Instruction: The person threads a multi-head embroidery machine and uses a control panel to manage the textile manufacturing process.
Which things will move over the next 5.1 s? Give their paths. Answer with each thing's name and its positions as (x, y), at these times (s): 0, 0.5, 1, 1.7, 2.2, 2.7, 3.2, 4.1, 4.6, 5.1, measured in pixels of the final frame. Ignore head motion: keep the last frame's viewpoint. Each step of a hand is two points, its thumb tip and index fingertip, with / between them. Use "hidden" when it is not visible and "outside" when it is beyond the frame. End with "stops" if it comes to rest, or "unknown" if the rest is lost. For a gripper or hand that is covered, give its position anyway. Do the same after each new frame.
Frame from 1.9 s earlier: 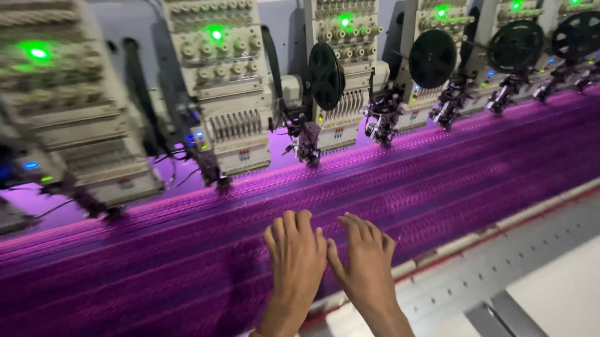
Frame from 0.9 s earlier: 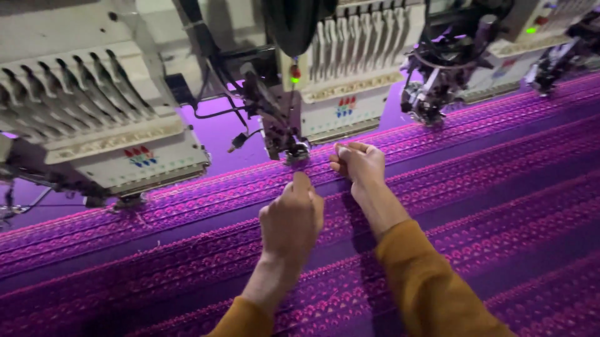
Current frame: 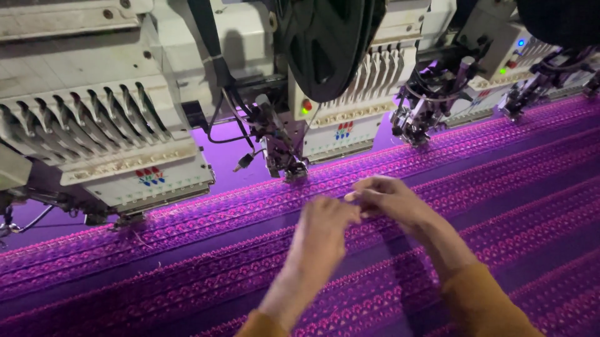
thin pink thread: (354, 202) (338, 182) hidden hidden hidden hidden hidden hidden hidden hidden
thin pink thread: hidden hidden hidden hidden hidden hidden hidden (220, 208) (212, 201) (207, 206)
left hand: (344, 229)/(360, 226) (344, 214)/(352, 211) (307, 253)/(310, 245) (160, 325)/(162, 315) (196, 329)/(202, 324) (189, 312)/(199, 318) (181, 290)/(195, 298) (174, 271)/(188, 273) (171, 276)/(182, 273) (165, 281)/(177, 280)
right hand: (355, 193)/(353, 200) (336, 155)/(335, 160) (322, 223)/(315, 217) (251, 225)/(247, 228) (246, 258)/(237, 262) (255, 309)/(245, 315) (226, 238)/(226, 244) (231, 211)/(225, 207) (217, 194)/(224, 190) (212, 205)/(211, 207)

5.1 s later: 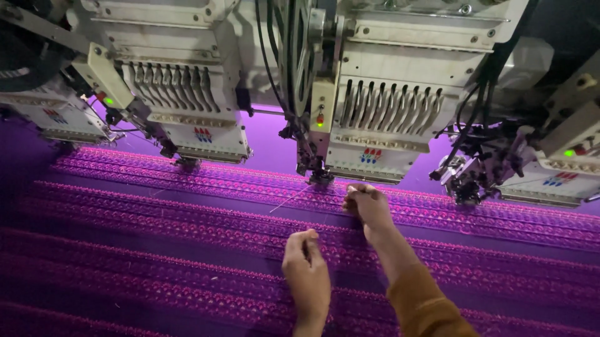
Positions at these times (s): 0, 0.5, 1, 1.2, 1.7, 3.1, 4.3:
thin pink thread: (345, 189) (329, 266) (345, 196) (341, 201) hidden hidden hidden
loose pink thread strand: (287, 201) (287, 201) (287, 201) (287, 201) (285, 196) (271, 189) (270, 180)
left hand: (311, 234)/(317, 237) (342, 224)/(348, 227) (337, 224)/(347, 228) (334, 225)/(341, 233) (276, 208)/(274, 200) (259, 201)/(267, 198) (263, 195)/(265, 197)
right hand: (350, 190)/(348, 192) (345, 296)/(341, 302) (349, 170)/(344, 171) (346, 171)/(344, 178) (343, 216)/(337, 206) (319, 233)/(313, 223) (317, 232)/(310, 227)

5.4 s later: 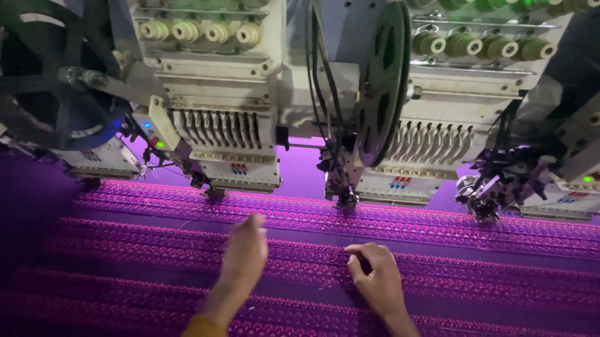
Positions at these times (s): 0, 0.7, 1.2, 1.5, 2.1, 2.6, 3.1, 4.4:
loose pink thread strand: (261, 218) (301, 217) (263, 244) hidden hidden hidden hidden hidden
left hand: (264, 237)/(267, 231) (301, 227)/(302, 232) (293, 255)/(299, 253) (289, 270)/(296, 265) (268, 243)/(279, 244) (298, 258)/(314, 255) (327, 252)/(329, 260) (344, 248)/(335, 259)
right hand: (350, 258)/(346, 252) (330, 251)/(328, 247) (352, 247)/(344, 238) (354, 249)/(345, 240) (346, 254)/(337, 245) (346, 252)/(337, 242) (319, 308)/(323, 309) (372, 303)/(368, 281)

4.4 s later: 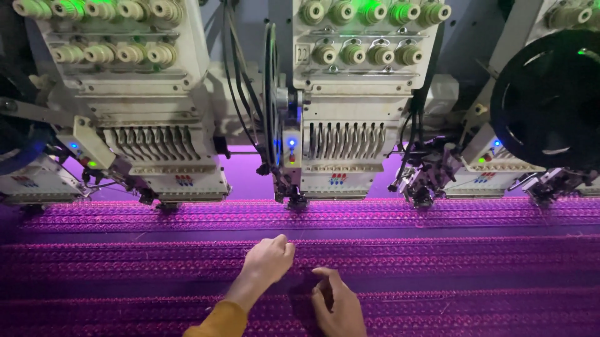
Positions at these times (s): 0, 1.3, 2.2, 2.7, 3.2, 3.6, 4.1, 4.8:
left hand: (291, 244)/(284, 255) (312, 257)/(310, 262) (291, 241)/(293, 250) (304, 226)/(305, 235) (291, 237)/(295, 241) (298, 225)/(297, 233) (273, 238)/(275, 241) (288, 232)/(274, 235)
right hand: (314, 291)/(312, 272) (348, 267)/(350, 242) (327, 274)/(323, 271) (325, 277)/(320, 276) (324, 278)/(319, 276) (322, 277)/(320, 278) stops

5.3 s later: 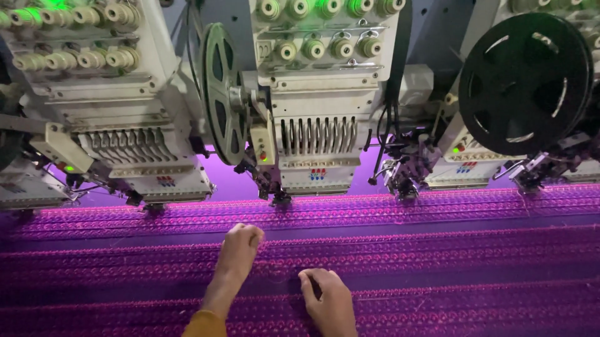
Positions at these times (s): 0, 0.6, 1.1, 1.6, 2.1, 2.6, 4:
loose pink thread strand: hidden hidden hidden (265, 237) (248, 240) (246, 257) hidden
left hand: (250, 245)/(262, 239) (251, 231)/(263, 234) (263, 244)/(265, 242) (264, 234)/(259, 239) (243, 243)/(245, 247) (239, 241)/(240, 246) (211, 224)/(215, 227)
right hand: (303, 278)/(301, 277) (301, 280)/(300, 280) (301, 281)/(298, 278) (304, 280)/(303, 278) (306, 281)/(305, 278) (306, 280)/(305, 278) (262, 213)/(267, 210)

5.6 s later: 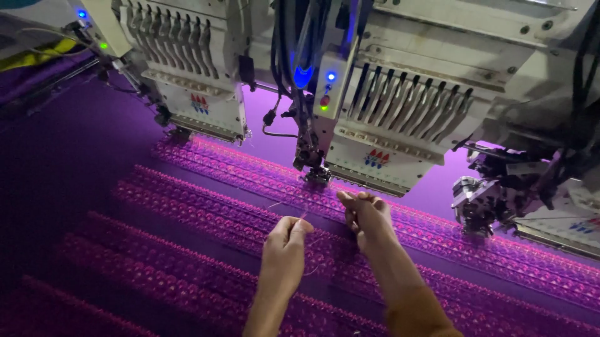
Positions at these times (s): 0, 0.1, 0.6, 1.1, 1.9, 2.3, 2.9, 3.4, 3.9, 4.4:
thin pink thread: (305, 215) (301, 216) (299, 216) (309, 255) (347, 215) (255, 214) hidden hidden hidden hidden
left hand: (301, 224)/(313, 233) (298, 224)/(312, 232) (296, 225)/(307, 232) (310, 247)/(324, 243) (330, 242)/(343, 254) (220, 214)/(237, 218) (184, 169)/(202, 179) (188, 176)/(207, 183) (166, 195)/(187, 201) (166, 190)/(189, 196)
right hand: (341, 194)/(349, 199) (342, 194)/(350, 195) (341, 208)/(340, 211) (326, 301)/(322, 314) (353, 183)/(350, 183) (261, 209)/(250, 246) (246, 168)/(255, 166) (235, 157)/(246, 159) (218, 157)/(214, 151) (203, 194)/(203, 200)

